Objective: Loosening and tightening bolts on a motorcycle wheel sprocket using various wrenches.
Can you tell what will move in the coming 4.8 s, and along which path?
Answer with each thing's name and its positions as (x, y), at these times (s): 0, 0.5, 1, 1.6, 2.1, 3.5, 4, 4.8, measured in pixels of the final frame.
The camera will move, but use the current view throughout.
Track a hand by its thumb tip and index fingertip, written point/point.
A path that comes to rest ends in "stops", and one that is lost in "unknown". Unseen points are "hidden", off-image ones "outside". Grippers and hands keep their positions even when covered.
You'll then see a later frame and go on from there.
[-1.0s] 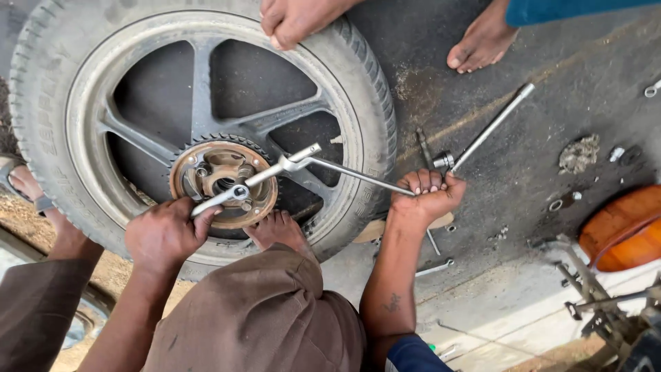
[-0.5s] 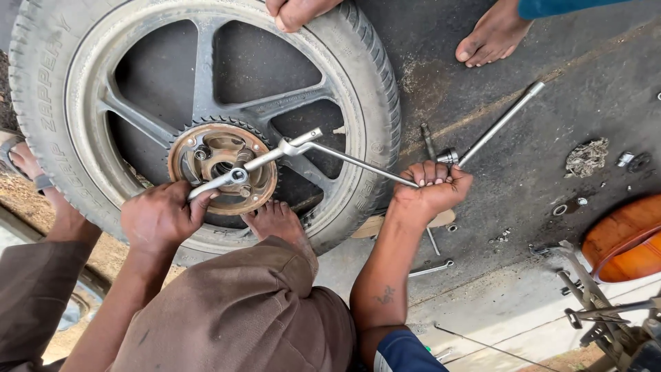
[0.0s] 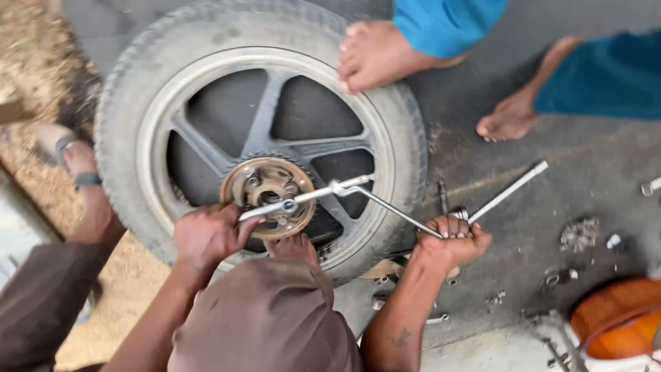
large silver combination wrench: (397, 212) (398, 205) (401, 214) (382, 204) outside hidden outside outside
sliding T-handle socket wrench: (299, 200) (298, 183) (328, 170) (316, 147) (285, 147) stops
left hand: (256, 209)/(228, 216) (253, 209)/(223, 212) (230, 233)/(205, 232) (191, 238)/(179, 237) (88, 277)/(79, 255) outside outside outside
right hand: (481, 219)/(467, 229) (482, 219)/(471, 231) (443, 245)/(441, 245) (399, 290)/(417, 291) outside unknown

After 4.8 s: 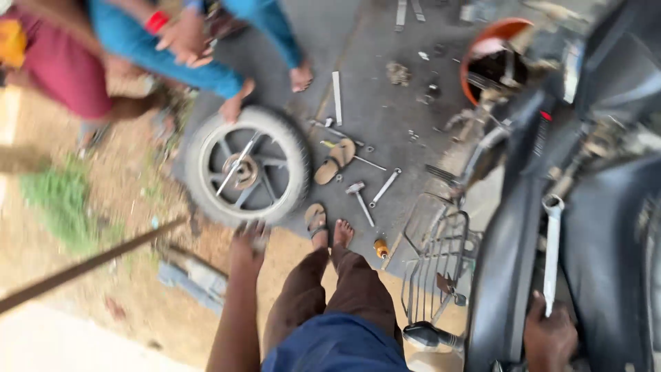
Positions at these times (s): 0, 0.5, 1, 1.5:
large silver combination wrench: (552, 256) (534, 264) (475, 283) (470, 278)
left hand: (247, 235)/(244, 225) (204, 354)/(196, 337) (178, 334)/(175, 325) (177, 340)/(173, 334)
right hand: (536, 294)/(545, 317) (509, 302)/(520, 315) (461, 317)/(476, 324) (456, 312)/(473, 320)

